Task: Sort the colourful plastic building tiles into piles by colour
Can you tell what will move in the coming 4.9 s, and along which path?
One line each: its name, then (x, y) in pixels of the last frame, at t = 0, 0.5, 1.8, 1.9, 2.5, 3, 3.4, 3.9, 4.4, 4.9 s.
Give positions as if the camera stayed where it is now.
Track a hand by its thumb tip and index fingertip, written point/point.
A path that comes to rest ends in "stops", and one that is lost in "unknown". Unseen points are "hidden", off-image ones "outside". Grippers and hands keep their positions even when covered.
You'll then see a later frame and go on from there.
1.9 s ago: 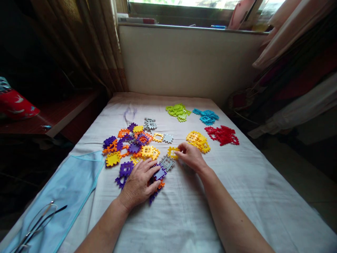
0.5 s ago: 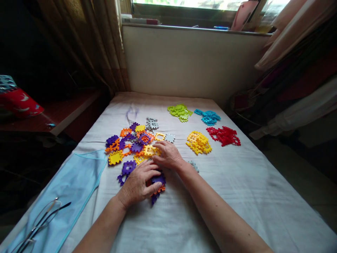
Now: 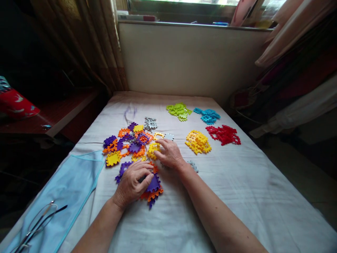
yellow lattice tile: (153, 150) (191, 138) hidden hidden hidden hidden hidden hidden hidden hidden
yellow cut-out tile: hidden (154, 152) (166, 143) (178, 145) (194, 141) hidden hidden hidden hidden hidden
yellow lattice tile: (138, 160) (138, 160) (138, 160) (138, 160) (138, 160) (142, 159) (149, 154) (194, 133) (198, 140) hidden
left hand: (151, 174)/(152, 177) (133, 163)/(135, 163) (125, 158)/(127, 157) (125, 158)/(127, 157) (126, 158)/(127, 157) (136, 165)/(136, 161) (142, 166)/(144, 159) (141, 166)/(143, 159) (127, 160)/(127, 156) (116, 160)/(117, 156)
right hand: (157, 151)/(155, 142) (188, 142)/(190, 136) (172, 145)/(171, 146) (183, 141)/(182, 141) (199, 140)/(198, 140) (152, 157)/(152, 160) (156, 155)/(155, 154) (198, 136)/(196, 135) (207, 143)/(203, 139) (199, 139)/(194, 138)

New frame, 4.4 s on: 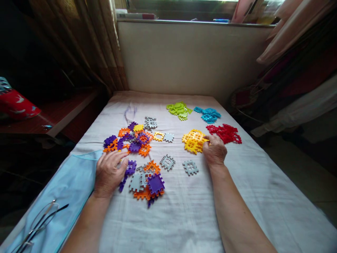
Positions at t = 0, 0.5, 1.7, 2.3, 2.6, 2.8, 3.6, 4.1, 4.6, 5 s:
solid yellow square tile: (115, 156) (117, 155) (196, 134) (197, 136) (197, 137) (197, 137) hidden hidden hidden hidden
yellow open-frame tile: (158, 136) (158, 136) (158, 136) (158, 136) (158, 136) (158, 136) (198, 137) hidden hidden hidden
left hand: (126, 160)/(127, 155) (116, 160)/(117, 156) (133, 157)/(133, 152) (119, 155)/(120, 151) stops
right hand: (207, 142)/(203, 138) (199, 139)/(194, 138) (201, 135)/(201, 134) (195, 135)/(193, 135) (160, 140)/(160, 133) (158, 140)/(158, 134) (198, 137)/(201, 133) (168, 133)/(167, 129) (132, 130)/(136, 127) (142, 126)/(142, 123)

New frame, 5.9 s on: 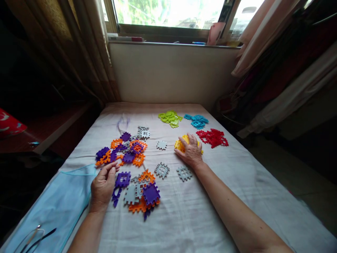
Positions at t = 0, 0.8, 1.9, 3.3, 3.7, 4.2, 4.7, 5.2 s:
pile of yellow tiles: (188, 145) (185, 132) (186, 135) stops
solid purple square tile: (151, 194) (151, 194) (151, 194) (151, 194) (151, 194) (151, 194) (165, 184) (168, 180)
grey lattice square tile: (162, 170) (162, 170) (159, 165) (163, 162) stops
left hand: (114, 168)/(116, 164) (115, 168)/(116, 165) (157, 186)/(154, 166) (151, 148)/(150, 141) (139, 145)/(136, 139) (121, 154)/(113, 149) (139, 206)/(130, 179) (140, 186)/(137, 172)
right hand: (176, 149)/(179, 139) (176, 133)/(179, 126) (160, 171)/(159, 160) (175, 145)/(170, 145) (173, 146)/(168, 146) (173, 146)/(169, 147) (165, 175)/(166, 171) (165, 184)/(166, 175)

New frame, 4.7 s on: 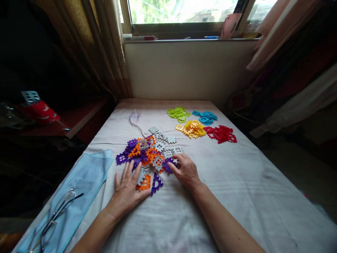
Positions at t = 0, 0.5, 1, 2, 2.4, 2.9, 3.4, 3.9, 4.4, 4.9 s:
solid purple square tile: (169, 165) (171, 165) (187, 153) (197, 158) (197, 158) (197, 158) (197, 158) (197, 158) (197, 158) hidden
purple triangular tile: (156, 184) (156, 184) (163, 177) (155, 169) (184, 151) (199, 156) (198, 156) (198, 156) (198, 156) hidden
purple window square tile: hidden hidden hidden hidden hidden (137, 159) (137, 159) (135, 157) (160, 167) (196, 156)
left hand: (146, 186)/(139, 163) (147, 170)/(145, 158) (162, 188)/(161, 175) (146, 170)/(146, 170) (146, 168)/(146, 162) (129, 160)/(130, 158) (136, 166)/(132, 157) (133, 163)/(128, 154) (156, 175)/(155, 161) (136, 167)/(133, 159)
right hand: (169, 162)/(171, 159) (169, 170)/(171, 163) (193, 153)/(188, 154) (160, 173)/(157, 166) (189, 152)/(187, 152) (204, 153)/(204, 152) (204, 154)/(204, 153) (196, 154)/(192, 152) (165, 168)/(163, 161) (202, 154)/(198, 151)

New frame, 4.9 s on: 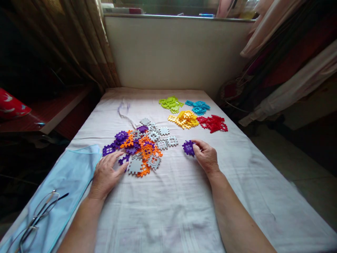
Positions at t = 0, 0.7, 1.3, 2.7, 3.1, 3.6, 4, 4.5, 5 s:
purple cut-out tile: (124, 159) (122, 162) (149, 164) (191, 147) (191, 147) hidden hidden hidden hidden
purple open-frame tile: hidden hidden hidden (146, 147) (148, 148) (154, 142) (202, 142) (194, 146) hidden
left hand: (127, 162)/(124, 153) (125, 166)/(122, 159) (146, 168)/(145, 155) (141, 166)/(138, 160) (150, 177)/(153, 164) (149, 175)/(153, 164) (149, 175)/(152, 163) (148, 173)/(151, 161) (137, 151)/(130, 139)
right hand: (195, 145)/(191, 141) (196, 144)/(193, 142) (156, 166)/(154, 160) (160, 145)/(160, 145) (152, 145)/(154, 146) (158, 140)/(158, 140) (204, 141)/(205, 142) stops

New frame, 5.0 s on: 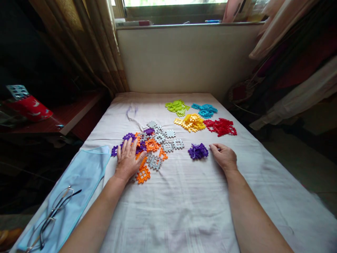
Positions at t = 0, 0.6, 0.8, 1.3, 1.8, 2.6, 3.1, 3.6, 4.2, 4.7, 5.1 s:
purple window square tile: (129, 137) (129, 137) (131, 139) (143, 133) (180, 151) (207, 146) (206, 146) hidden hidden hidden hidden
solid purple square tile: hidden (141, 152) (141, 152) (141, 152) (141, 152) (141, 152) (140, 151) (144, 149) (166, 158) (197, 143) (199, 146)
left hand: (144, 152)/(138, 140) (140, 146)/(140, 139) (132, 140)/(130, 133) (139, 136)/(139, 133) (176, 151)/(175, 149) (139, 157)/(139, 150) (139, 157)/(139, 154) (143, 154)/(145, 153) (165, 166)/(169, 165) (151, 157)/(151, 147) (144, 159)/(144, 152)
right hand: (211, 146)/(210, 147) (211, 146)/(210, 147) (211, 146)/(210, 147) (213, 142)/(210, 142) (182, 155)/(182, 152) (213, 145)/(213, 144) (212, 145)/(213, 147) (205, 145)/(202, 143) (172, 159)/(169, 155) (204, 141)/(200, 139) (207, 146)/(200, 142)

